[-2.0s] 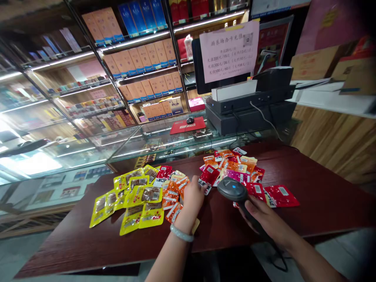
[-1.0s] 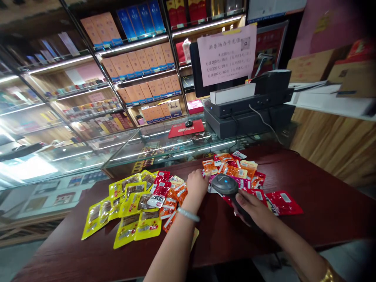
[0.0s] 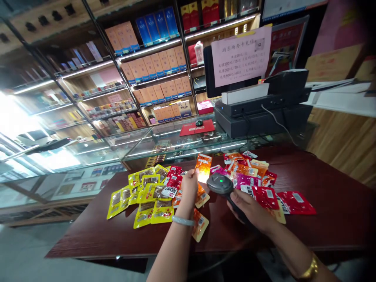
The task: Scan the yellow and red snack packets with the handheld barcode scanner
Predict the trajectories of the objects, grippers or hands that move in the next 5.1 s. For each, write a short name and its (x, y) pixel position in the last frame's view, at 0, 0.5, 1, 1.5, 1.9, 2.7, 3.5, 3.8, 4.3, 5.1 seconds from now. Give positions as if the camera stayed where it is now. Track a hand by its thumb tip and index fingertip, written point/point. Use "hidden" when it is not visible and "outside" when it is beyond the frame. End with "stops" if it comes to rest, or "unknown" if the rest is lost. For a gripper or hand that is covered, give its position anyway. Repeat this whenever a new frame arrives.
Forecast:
handheld barcode scanner: (227, 192) (243, 197) (251, 195) (245, 195) (245, 201) (260, 197) (258, 198) (257, 197) (256, 196) (238, 196)
orange snack packet: (203, 168) (177, 181) (177, 181) (177, 181) hidden hidden hidden hidden hidden hidden
magenta snack packet: (219, 172) (219, 172) (222, 174) (213, 175) (181, 175) (177, 182) stops
red snack packet: hidden hidden hidden hidden hidden (225, 174) (228, 171) (224, 172) (222, 179) (196, 182)
left hand: (198, 170)/(200, 176) (202, 173)/(199, 168) (225, 174)/(211, 167) (210, 170)/(201, 170) (188, 171)/(178, 166) (222, 170)/(217, 171) (232, 173)/(225, 171) (220, 164)/(219, 166) (218, 180)/(215, 176) (200, 187)/(193, 180)
right hand: (229, 191)/(232, 204) (246, 199)/(246, 209) (253, 197)/(252, 207) (248, 196)/(248, 207) (248, 204)/(247, 212) (264, 201)/(260, 209) (262, 201)/(260, 209) (261, 199)/(258, 208) (260, 198)/(257, 208) (242, 197)/(242, 209)

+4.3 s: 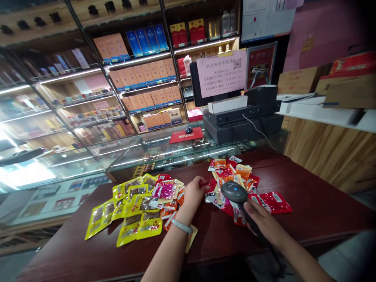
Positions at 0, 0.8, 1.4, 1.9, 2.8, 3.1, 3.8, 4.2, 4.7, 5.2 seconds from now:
handheld barcode scanner: (240, 200) (224, 201) (233, 200) (227, 198) (254, 200) (251, 200) (220, 208) (233, 206) (252, 200) (239, 194)
red snack packet: (209, 186) (184, 190) (177, 207) (177, 207) hidden hidden hidden hidden hidden hidden
red snack packet: hidden (205, 187) (210, 185) (203, 185) (181, 199) (181, 199) hidden hidden hidden hidden
magenta snack packet: hidden hidden hidden hidden (225, 193) (223, 196) (200, 186) (180, 188) (177, 190) (177, 190)
orange snack packet: hidden hidden hidden hidden hidden hidden (230, 184) (230, 184) (226, 181) (214, 183)
left hand: (206, 187)/(204, 183) (189, 195)/(182, 189) (214, 189)/(204, 185) (202, 191)/(195, 187) (226, 195)/(216, 189) (217, 189)/(214, 189) (193, 183)/(192, 185) (171, 182)/(161, 177) (226, 187)/(215, 182) (216, 190)/(207, 185)
right hand: (243, 202)/(242, 212) (226, 202)/(228, 214) (236, 201)/(237, 213) (229, 199)/(232, 212) (258, 202)/(256, 214) (254, 201)/(252, 212) (222, 210)/(224, 221) (236, 207)/(236, 217) (255, 201)/(256, 214) (242, 195)/(242, 208)

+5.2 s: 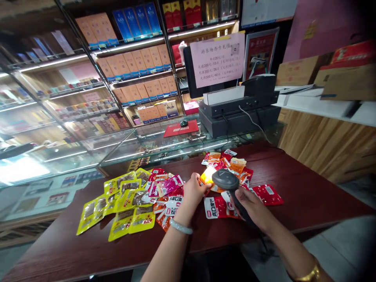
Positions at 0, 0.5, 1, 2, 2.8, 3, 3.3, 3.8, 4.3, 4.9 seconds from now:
handheld barcode scanner: (231, 188) (236, 189) (239, 191) (250, 193) (249, 196) (238, 197) (232, 195) (250, 190) (266, 196) (250, 196)
orange snack packet: (207, 177) (176, 188) (176, 188) (176, 188) (176, 188) (176, 188) (176, 188) hidden hidden hidden
red snack packet: (216, 207) (216, 207) (204, 192) hidden (181, 166) (181, 166) (181, 166) (181, 166) hidden hidden
orange snack packet: hidden hidden (217, 181) (217, 181) (216, 179) (213, 176) (209, 178) (186, 170) (182, 167) (182, 167)
red snack packet: hidden hidden hidden (232, 196) (232, 196) (232, 196) (232, 196) (232, 196) (235, 188) (210, 179)
left hand: (209, 184)/(201, 179) (195, 188)/(189, 181) (205, 194)/(196, 187) (212, 188)/(205, 179) (211, 176)/(209, 180) (206, 173)/(204, 178) (201, 175)/(201, 179) (193, 170)/(190, 169) (236, 200)/(223, 187) (208, 189)/(198, 179)
right hand: (234, 190)/(234, 202) (238, 191)/(239, 203) (242, 193)/(243, 205) (254, 195)/(255, 206) (252, 197)/(252, 208) (241, 197)/(240, 207) (236, 196)/(236, 206) (254, 191)/(253, 203) (271, 197)/(268, 210) (255, 198)/(254, 210)

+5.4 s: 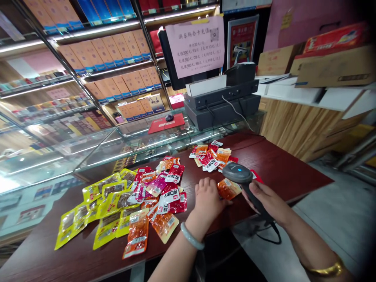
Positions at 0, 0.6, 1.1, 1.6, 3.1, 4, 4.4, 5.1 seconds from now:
handheld barcode scanner: (244, 183) (234, 189) (242, 186) (273, 188) (225, 185) (214, 151) (216, 141) (213, 147)
orange snack packet: (228, 189) (208, 182) (172, 185) (175, 182) hidden hidden hidden hidden
red snack packet: (256, 177) (256, 177) (256, 177) (253, 181) (186, 184) hidden hidden hidden
orange snack packet: hidden hidden hidden hidden hidden hidden (199, 149) (193, 157)
left hand: (230, 201)/(215, 187) (209, 191)/(200, 182) (200, 180)/(193, 171) (248, 187)/(241, 168) (201, 193)/(192, 173) (190, 163)/(186, 161) (203, 150)/(191, 152) (187, 159)/(185, 161)
right hand: (247, 183)/(247, 195) (238, 190)/(231, 193) (248, 185)/(243, 194) (279, 188)/(275, 200) (227, 185)/(226, 195) (216, 146)/(220, 160) (216, 136)/(219, 148) (213, 143)/(217, 153)

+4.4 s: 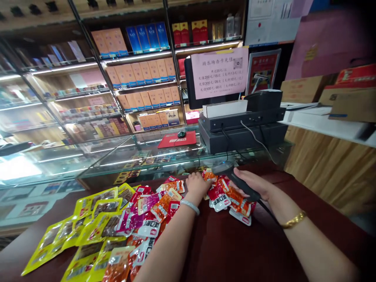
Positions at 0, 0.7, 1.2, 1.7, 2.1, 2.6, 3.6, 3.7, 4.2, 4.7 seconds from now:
handheld barcode scanner: (231, 174) (226, 181) (226, 182) (225, 183) (225, 183) (229, 177) (228, 194) (232, 199) (232, 212) (249, 211)
orange snack packet: (209, 177) (200, 186) (173, 197) (173, 197) (173, 197) hidden hidden hidden hidden hidden
red snack packet: hidden hidden (206, 184) (206, 184) (206, 184) (207, 179) (177, 201) (177, 201) (177, 201) hidden
red snack packet: (219, 197) (219, 197) (219, 197) (219, 197) (219, 197) (219, 197) (210, 209) (211, 209) (199, 211) (175, 210)
left hand: (213, 179)/(199, 177) (193, 187)/(191, 188) (203, 188)/(199, 177) (211, 189)/(206, 181) (213, 196)/(209, 191) (209, 186)/(198, 178) (219, 213)/(200, 204) (216, 213)/(202, 206) (200, 221)/(190, 210) (213, 197)/(207, 187)
right hand: (231, 169)/(234, 184) (227, 177)/(231, 190) (226, 178)/(230, 190) (224, 178)/(229, 191) (225, 178)/(231, 193) (229, 173)/(233, 186) (229, 189)/(234, 204) (232, 197)/(237, 210) (234, 210)/(231, 219) (252, 208)/(255, 224)

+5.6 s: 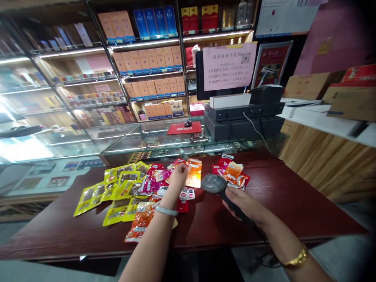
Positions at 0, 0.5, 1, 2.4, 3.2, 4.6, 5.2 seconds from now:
handheld barcode scanner: (222, 191) (240, 190) (257, 186) (253, 190) (249, 183) (236, 181) (243, 181)
orange snack packet: (193, 172) (171, 175) (171, 175) hidden hidden hidden hidden
orange snack packet: (233, 171) (233, 171) (231, 169) (170, 181) (170, 181) (170, 181) hidden
magenta snack packet: hidden hidden hidden (228, 171) (222, 172) (178, 176) hidden
red snack packet: hidden hidden hidden hidden hidden (209, 176) (176, 180)
left hand: (188, 167)/(186, 173) (218, 173)/(213, 173) (228, 178)/(218, 172) (227, 176)/(217, 171) (223, 181)/(213, 173) (210, 183)/(202, 176) (220, 165)/(212, 162)
right hand: (223, 189)/(225, 201) (243, 189)/(240, 199) (260, 184)/(258, 198) (259, 189)/(253, 201) (254, 181)/(249, 194) (240, 179)/(232, 187) (246, 178)/(242, 189)

